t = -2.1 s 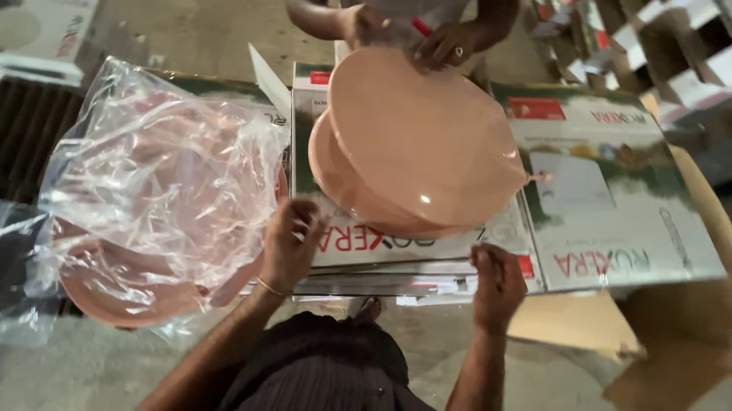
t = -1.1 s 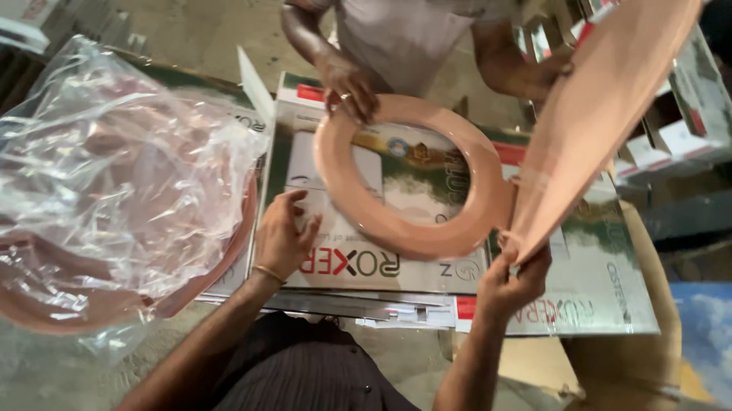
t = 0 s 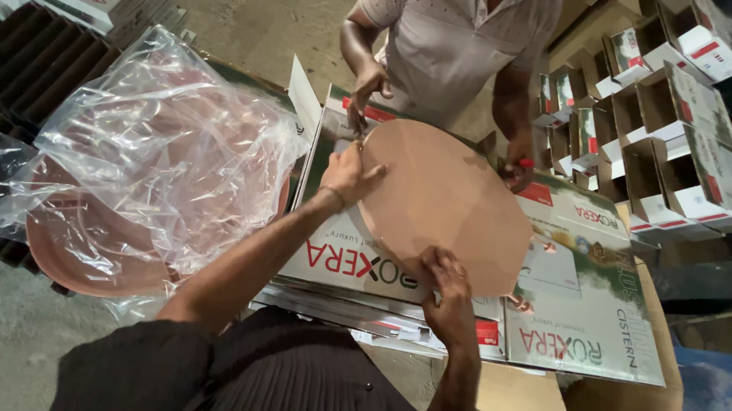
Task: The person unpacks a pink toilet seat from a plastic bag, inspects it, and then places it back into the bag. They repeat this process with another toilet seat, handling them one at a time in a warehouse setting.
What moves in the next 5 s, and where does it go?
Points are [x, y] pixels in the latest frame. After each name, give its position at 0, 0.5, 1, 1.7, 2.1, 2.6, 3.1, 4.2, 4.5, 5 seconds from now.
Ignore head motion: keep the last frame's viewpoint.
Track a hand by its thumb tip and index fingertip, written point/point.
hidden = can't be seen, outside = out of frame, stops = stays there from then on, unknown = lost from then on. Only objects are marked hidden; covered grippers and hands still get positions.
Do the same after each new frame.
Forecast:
pink toilet seat with lid: [444, 208] [443, 205] [421, 239] [422, 246] [424, 253] [421, 251] [422, 257] [424, 253] stops
left hand: [385, 170]/[359, 147] [385, 161]/[379, 158] [363, 239]/[354, 225] [354, 254]/[343, 241] [354, 260]/[339, 247] [357, 250]/[350, 239] [346, 244]/[335, 234] [347, 247]/[338, 239] [345, 245]/[337, 240] [351, 248]/[340, 246]
right hand: [431, 296]/[427, 260] [443, 269]/[444, 252] [482, 183]/[462, 177] [436, 129]/[416, 133] [438, 135]/[422, 139] [437, 133]/[426, 138] [439, 138]/[429, 142] [528, 144]/[487, 110] [723, 305]/[717, 259] [465, 165]/[439, 153]

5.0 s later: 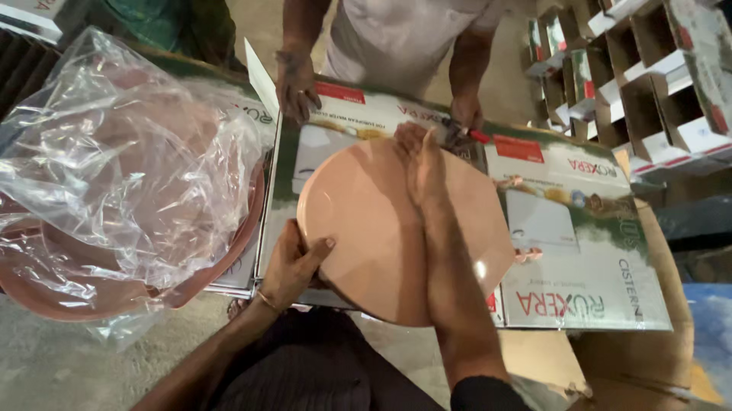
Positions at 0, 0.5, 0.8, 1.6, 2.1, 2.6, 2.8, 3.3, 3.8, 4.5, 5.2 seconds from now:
pink toilet seat with lid: [405, 231] [426, 215] [448, 229] [405, 226] [443, 187] [461, 203] [438, 182] [386, 212] [378, 216] [388, 234] [622, 199]
pink toilet seat with lid: hidden hidden hidden hidden hidden [86, 68] [86, 68] [86, 68] [86, 68] [86, 68] [120, 68]
clear plastic bag: hidden hidden hidden hidden hidden [90, 71] [90, 71] [90, 71] [90, 71] [90, 71] [134, 69]
left hand: [326, 240]/[317, 239] [326, 249]/[309, 248] [325, 245]/[309, 242] [316, 190]/[306, 170] [282, 166]/[282, 134] [304, 158]/[302, 149] [266, 136]/[275, 137] [290, 169]/[289, 160] [295, 180]/[296, 166] [299, 224]/[320, 208] [22, 99]/[55, 88]
right hand: [439, 134]/[412, 124] [427, 142]/[405, 140] [425, 137]/[406, 141] [427, 307]/[452, 268] [565, 237]/[556, 228] [588, 201]/[637, 205] [566, 220]/[634, 230] [463, 224]/[485, 205] [485, 216]/[494, 217] [523, 266]/[529, 253] [433, 256]/[440, 247]

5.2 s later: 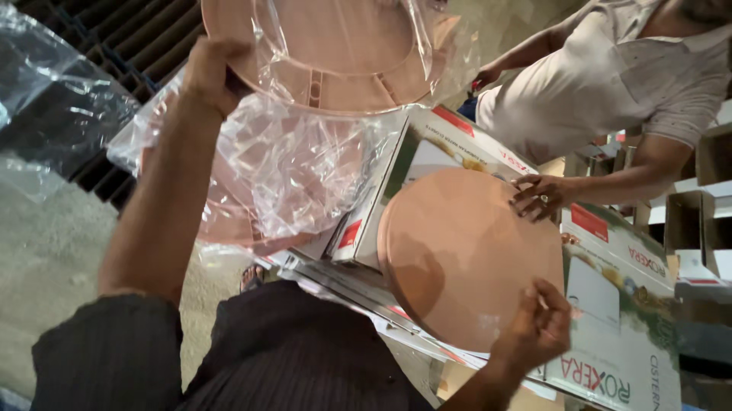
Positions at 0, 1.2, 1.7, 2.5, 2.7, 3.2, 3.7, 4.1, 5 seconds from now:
pink toilet seat with lid: [326, 40] [437, 232] [445, 234] [417, 222] [422, 219] [411, 198] [407, 188] [400, 172] [400, 211]
clear plastic bag: [341, 46] [476, 241] [503, 254] [514, 256] [506, 271] [580, 299] [655, 327] outside outside
pink plastic hinge pin: hidden hidden hidden hidden hidden [452, 228] [442, 207] [502, 247] [571, 323]
left hand: [244, 39]/[256, 36] [335, 150]/[353, 115] [350, 149]/[358, 133] [326, 172]/[328, 173] [329, 180]/[331, 179] [317, 177]/[318, 169] [301, 161]/[313, 154] [283, 149]/[306, 139] [309, 158]/[309, 162]
right hand: [532, 290]/[541, 285] [532, 313]/[538, 299] [546, 313]/[541, 295] [566, 286]/[564, 289] [592, 292]/[589, 294] unknown

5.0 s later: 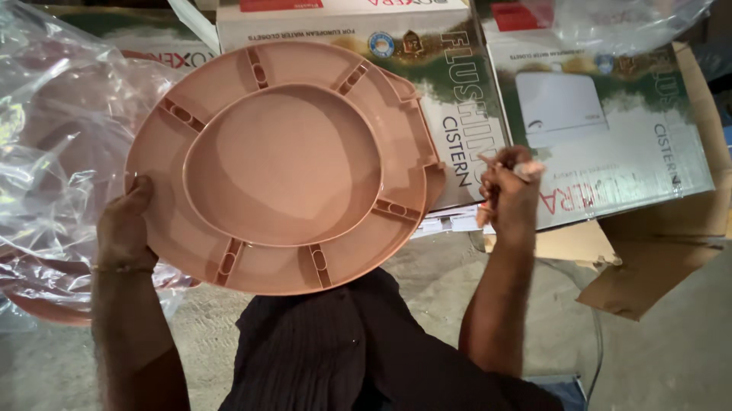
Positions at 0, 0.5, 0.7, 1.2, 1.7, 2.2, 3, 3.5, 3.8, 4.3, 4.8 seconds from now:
pink toilet seat with lid: [281, 166] [290, 163] [296, 161] [282, 151] [313, 144] [322, 163] [319, 148] [308, 167] [315, 169] [302, 174] [292, 105]
pink plastic hinge pin: [524, 171] [460, 109] [469, 101] [491, 110] [513, 119] [475, 158] [501, 166] [468, 185] [461, 198] [452, 194] [496, 172]
pink plastic hinge pin: [485, 212] [461, 182] [467, 175] [482, 194] hidden hidden hidden [487, 200] [480, 212] [470, 213] [477, 197]
left hand: [143, 177]/[158, 176] [162, 176]/[171, 165] [169, 172]/[176, 159] [129, 163]/[144, 146] [135, 132]/[132, 114] [174, 191]/[213, 152] [215, 187]/[180, 141] [186, 178]/[169, 149] [190, 180]/[197, 175] [175, 180]/[182, 169] [149, 186]/[118, 161]
right hand: [491, 166]/[496, 157] [430, 131]/[433, 130] [439, 131]/[441, 131] [452, 143]/[452, 132] [497, 130]/[514, 107] [481, 152]/[478, 147] [516, 129]/[512, 129] [455, 139]/[465, 156] [452, 152]/[456, 151] [438, 147]/[446, 161] [498, 135]/[492, 132]

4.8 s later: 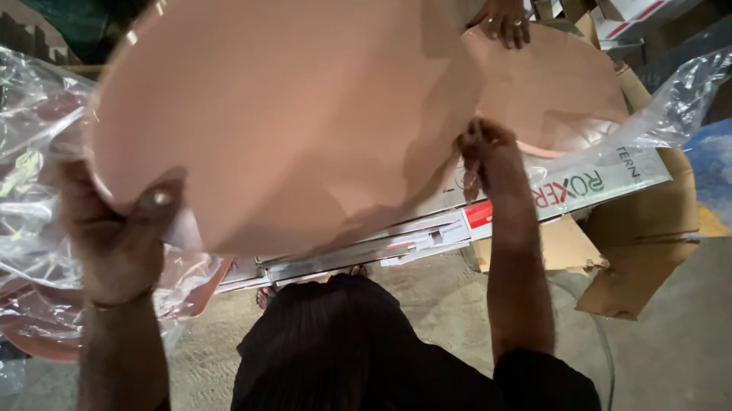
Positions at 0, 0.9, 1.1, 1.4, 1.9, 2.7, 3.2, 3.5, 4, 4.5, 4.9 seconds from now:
pink toilet seat with lid: [286, 120] [336, 164] [333, 170] [315, 190] [315, 182] [314, 174] [307, 185] [306, 190] [367, 88] [335, 179] [321, 183]
pink plastic hinge pin: [471, 171] [456, 165] [458, 161] [448, 181] [438, 162] [448, 148] [450, 152] [474, 190] [522, 188] [451, 232] hidden
pink plastic hinge pin: [458, 199] [467, 177] [475, 180] [460, 190] [449, 170] [458, 152] [460, 161] [486, 188] [534, 177] hidden hidden
left hand: [166, 189]/[139, 169] [223, 243]/[223, 234] [209, 243]/[200, 217] [201, 240]/[180, 227] [192, 239]/[178, 224] [195, 217]/[202, 210] [196, 230]/[205, 209] [146, 190]/[175, 183] [188, 78]/[189, 66] [169, 97]/[192, 76] [220, 98]/[228, 105]
right hand: [468, 139]/[462, 137] [447, 120]/[452, 109] [449, 129]/[448, 121] [431, 144]/[434, 137] [418, 124]/[424, 118] [424, 122]/[425, 123] [422, 130]/[422, 130] [453, 151]/[447, 148] [534, 144]/[538, 122] [441, 217]/[435, 218] [440, 221]/[440, 219]

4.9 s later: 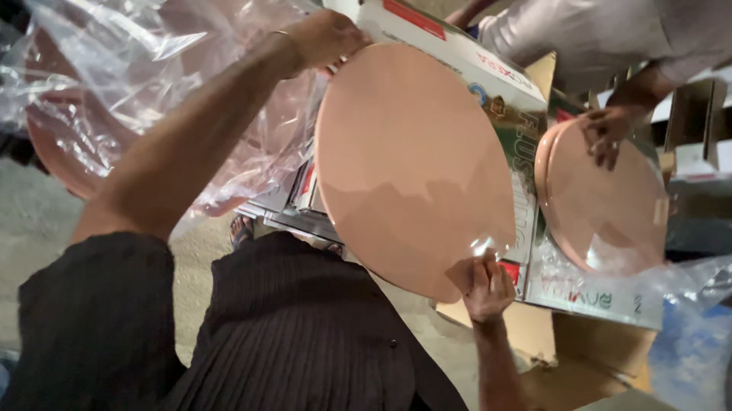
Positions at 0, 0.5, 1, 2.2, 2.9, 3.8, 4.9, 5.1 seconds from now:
pink toilet seat with lid: [414, 171] [410, 168] [427, 168] [409, 156] [449, 160] [465, 172] [434, 164] [435, 165]
pink plastic hinge pin: hidden hidden hidden [492, 231] [530, 251] [554, 203] [512, 217] [512, 218]
pink plastic hinge pin: hidden hidden hidden hidden [547, 262] [521, 294] [510, 271] [513, 268]
left hand: [360, 36]/[359, 46] [374, 39]/[356, 62] [381, 18]/[374, 46] [293, 84]/[283, 66] [518, 298]/[526, 246] [520, 211]/[535, 195] [493, 214]/[507, 203] [494, 216]/[508, 204]
right hand: [475, 260]/[479, 260] [478, 265]/[483, 261] [512, 259]/[517, 266] [506, 198]/[505, 189] [540, 245]/[539, 240] [534, 298]/[531, 293] [489, 267]/[509, 256] [494, 264]/[509, 253]

